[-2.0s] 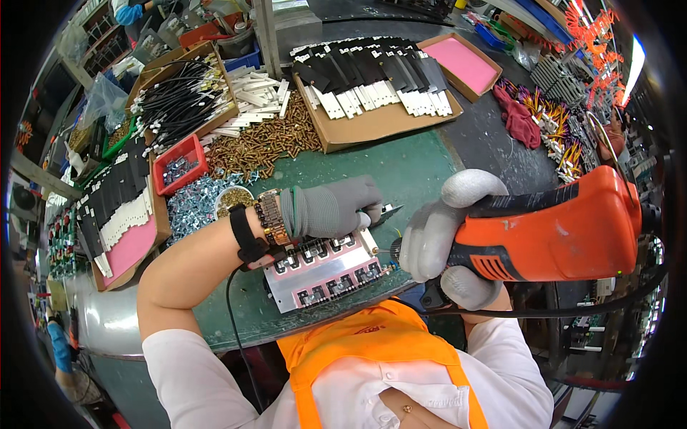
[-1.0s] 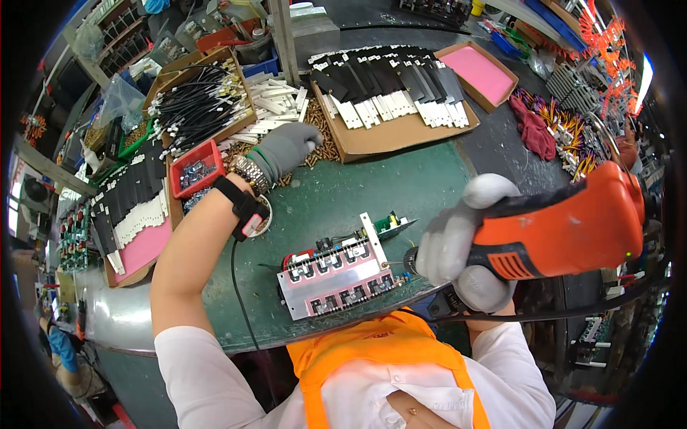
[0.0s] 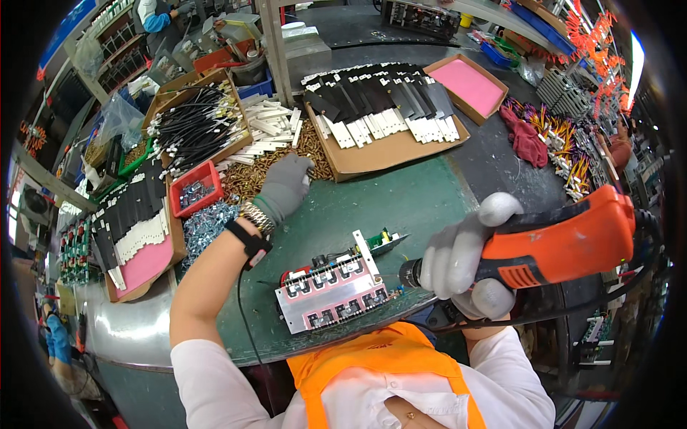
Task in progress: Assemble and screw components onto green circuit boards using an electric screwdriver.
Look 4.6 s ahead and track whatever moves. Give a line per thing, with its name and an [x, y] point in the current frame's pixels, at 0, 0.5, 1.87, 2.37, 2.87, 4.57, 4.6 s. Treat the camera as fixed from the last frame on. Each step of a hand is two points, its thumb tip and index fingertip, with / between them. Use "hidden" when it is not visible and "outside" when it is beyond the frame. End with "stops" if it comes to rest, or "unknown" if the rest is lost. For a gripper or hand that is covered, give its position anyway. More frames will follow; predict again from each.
orange electric screwdriver: [537, 249] [539, 255] [515, 206] [472, 208] [515, 237] [488, 258] [489, 259]
brass screw: hidden [353, 257] [377, 257] [374, 259] [375, 260] hidden hidden
left hand: [305, 177]/[309, 172] [357, 267]/[360, 256] [360, 281]/[355, 225] [360, 282]/[358, 230] [362, 277]/[358, 227] [125, 269]/[121, 270] [124, 269]/[121, 270]
right hand: [483, 296]/[487, 182] [555, 300]/[584, 186] [469, 243]/[462, 141] [395, 267]/[403, 192] [441, 288]/[438, 195] [434, 292]/[454, 228] [432, 296]/[453, 230]

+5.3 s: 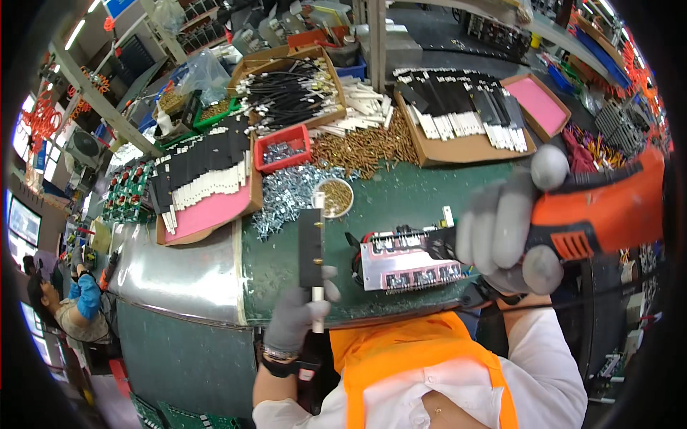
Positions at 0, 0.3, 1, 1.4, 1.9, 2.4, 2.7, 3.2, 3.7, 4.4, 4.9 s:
orange electric screwdriver: [564, 223] [547, 213] [504, 222] [398, 148] [397, 144] [465, 206] [453, 209] [411, 210] [441, 167] [435, 161] [427, 152]
white bar with black insulating sheet: [315, 255] [356, 276] [358, 279] [359, 283] [360, 282] [357, 283] [354, 286] [359, 301] [360, 277] stops
left hand: [324, 300]/[326, 270] [357, 310]/[366, 298] [361, 312]/[370, 304] [366, 304]/[373, 300] [367, 301]/[375, 297] [365, 300]/[374, 298] [365, 301]/[374, 300] [369, 299]/[376, 302] [327, 284]/[329, 273] [316, 228]/[312, 220] [336, 235]/[332, 213]
right hand: [536, 267]/[548, 132] [500, 258]/[503, 127] [411, 244]/[409, 146] [346, 214]/[333, 178] [342, 208]/[335, 166] [373, 280]/[354, 200] [363, 279]/[348, 217] [348, 286]/[330, 246] [369, 216]/[368, 149] [367, 213]/[358, 147] [359, 207]/[356, 145]

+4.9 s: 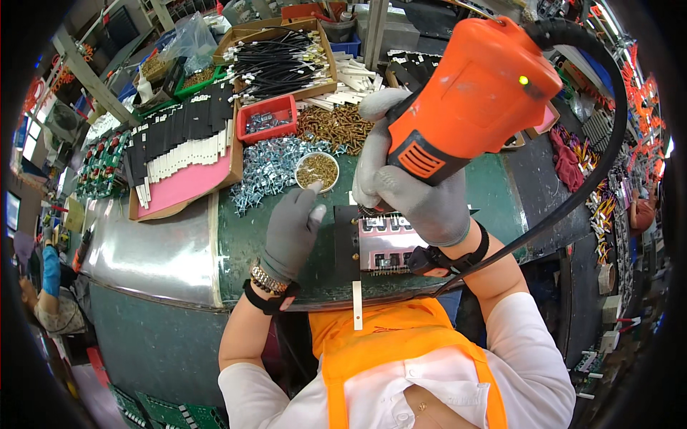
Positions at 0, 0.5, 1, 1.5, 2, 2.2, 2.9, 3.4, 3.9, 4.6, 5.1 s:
orange electric screwdriver: [451, 118] [427, 116] [502, 189] [506, 219] [494, 221] [494, 221] [544, 206] [591, 222] [577, 228] [539, 222] [578, 219]
green circuit board with aluminium heatsink: [397, 241] [397, 241] [409, 239] [450, 223] [413, 234] [413, 235] [405, 232] stops
white bar with black insulating sheet: [349, 253] [349, 253] [341, 249] [371, 269] [402, 267] [412, 267] [444, 264] stops
brass screw: hidden hidden [439, 218] [451, 185] hidden hidden hidden hidden hidden hidden hidden
small metal clip with screw: hidden hidden hidden hidden hidden hidden [349, 229] [346, 240] [356, 243] [357, 241] [368, 235]
left hand: [322, 210]/[319, 186] [345, 221]/[340, 205] [407, 271]/[432, 211] [434, 270]/[429, 178] [279, 195]/[282, 187] [281, 192]/[283, 189] [366, 241]/[367, 235] [355, 242]/[359, 238] [359, 243]/[363, 239] [357, 242]/[362, 233] [372, 237]/[376, 227]
right hand: [368, 172]/[368, 104] [358, 185]/[356, 122] [499, 204]/[505, 171] [489, 267]/[484, 191] [383, 272]/[357, 218] [408, 275]/[390, 228] [520, 211]/[529, 194] [583, 254]/[583, 174] [538, 279]/[535, 193] [502, 288]/[495, 187] [586, 275]/[601, 179]

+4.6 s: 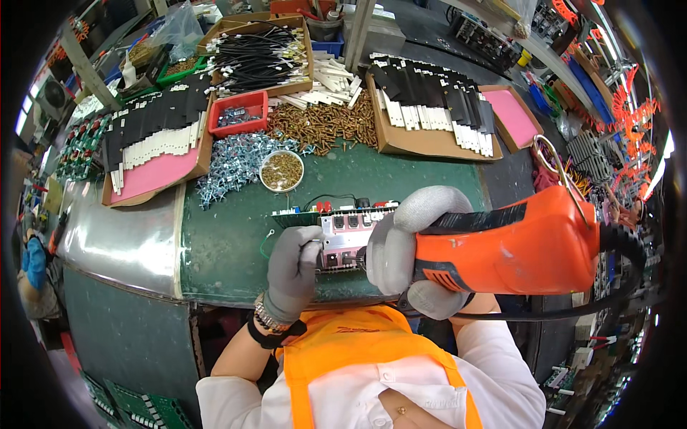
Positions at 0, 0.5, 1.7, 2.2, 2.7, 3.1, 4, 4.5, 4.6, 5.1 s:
orange electric screwdriver: [488, 247] [544, 244] [549, 171] [547, 161] [545, 152] [526, 120] [517, 132] [511, 147] [509, 142] [524, 135]
small metal clip with screw: [321, 241] [332, 237] [388, 220] [387, 224] [405, 212] [406, 205] [401, 214] stops
left hand: [314, 244]/[319, 235] [327, 240]/[333, 230] [399, 240]/[400, 220] [401, 241]/[401, 210] [390, 273]/[393, 211] [390, 276]/[393, 219] [392, 272]/[392, 217] [239, 189]/[238, 158] [242, 188]/[248, 170] [245, 181]/[245, 174]
right hand: [447, 312]/[447, 200] [550, 307]/[578, 201] [524, 183]/[513, 122] [524, 175]/[513, 117] [502, 178]/[493, 121] [499, 182]/[483, 105] [463, 169]/[465, 111] [477, 170]/[477, 118] [472, 164]/[471, 114] [461, 166]/[470, 122]

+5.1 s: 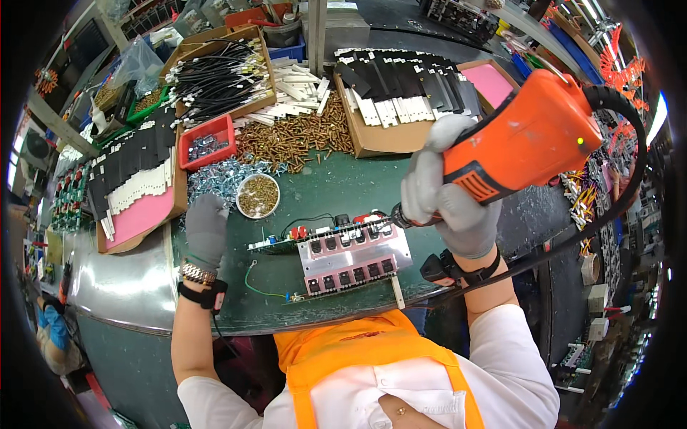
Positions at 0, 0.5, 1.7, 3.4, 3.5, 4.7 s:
orange electric screwdriver: [499, 156] [537, 208] [502, 273] [383, 181] [382, 181] [422, 208]
left hand: [225, 212]/[222, 206] [290, 240]/[302, 226] [299, 251]/[306, 239] [345, 297]/[318, 245] [345, 297]/[318, 245] [213, 227]/[212, 224]
right hand: [426, 191]/[433, 132] [507, 272]/[516, 112] [508, 356]/[529, 137] [296, 274]/[296, 151] [297, 277]/[296, 153] [327, 238]/[330, 178]

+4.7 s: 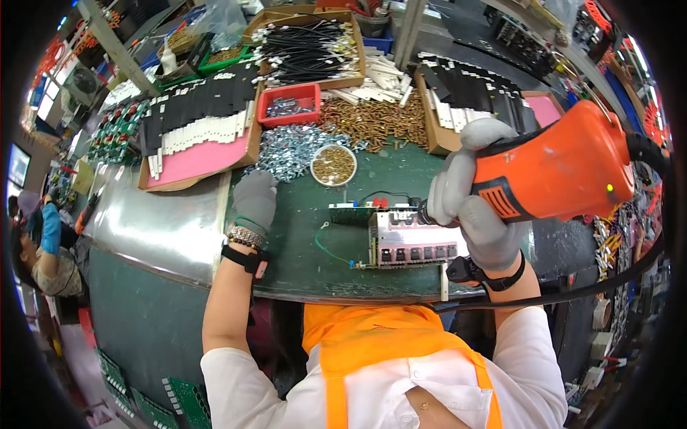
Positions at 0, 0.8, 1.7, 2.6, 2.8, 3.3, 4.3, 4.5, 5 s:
orange electric screwdriver: [528, 180] [583, 281] [559, 245] [528, 276] [518, 270] [524, 264] [594, 290] [592, 290] [596, 282]
small metal clip with screw: hidden [370, 268] [392, 257] [401, 258] [383, 258] [380, 274] hidden hidden hidden
small metal clip with screw: hidden hidden hidden hidden hidden hidden [382, 267] [386, 271] [403, 272]
left hand: [273, 187]/[273, 184] [364, 272]/[371, 259] [391, 284]/[396, 254] [394, 287]/[395, 271] [396, 287]/[399, 274] [270, 200]/[276, 193] [386, 278]/[391, 249] [384, 282]/[392, 250] [393, 278]/[407, 257]
right hand: [450, 194]/[462, 145] [566, 347]/[613, 255] [493, 284]/[494, 190] [429, 322]/[446, 236] [428, 314]/[444, 244] [458, 281]/[452, 235] [587, 337]/[621, 251] [577, 353]/[612, 273] [588, 333]/[618, 244]

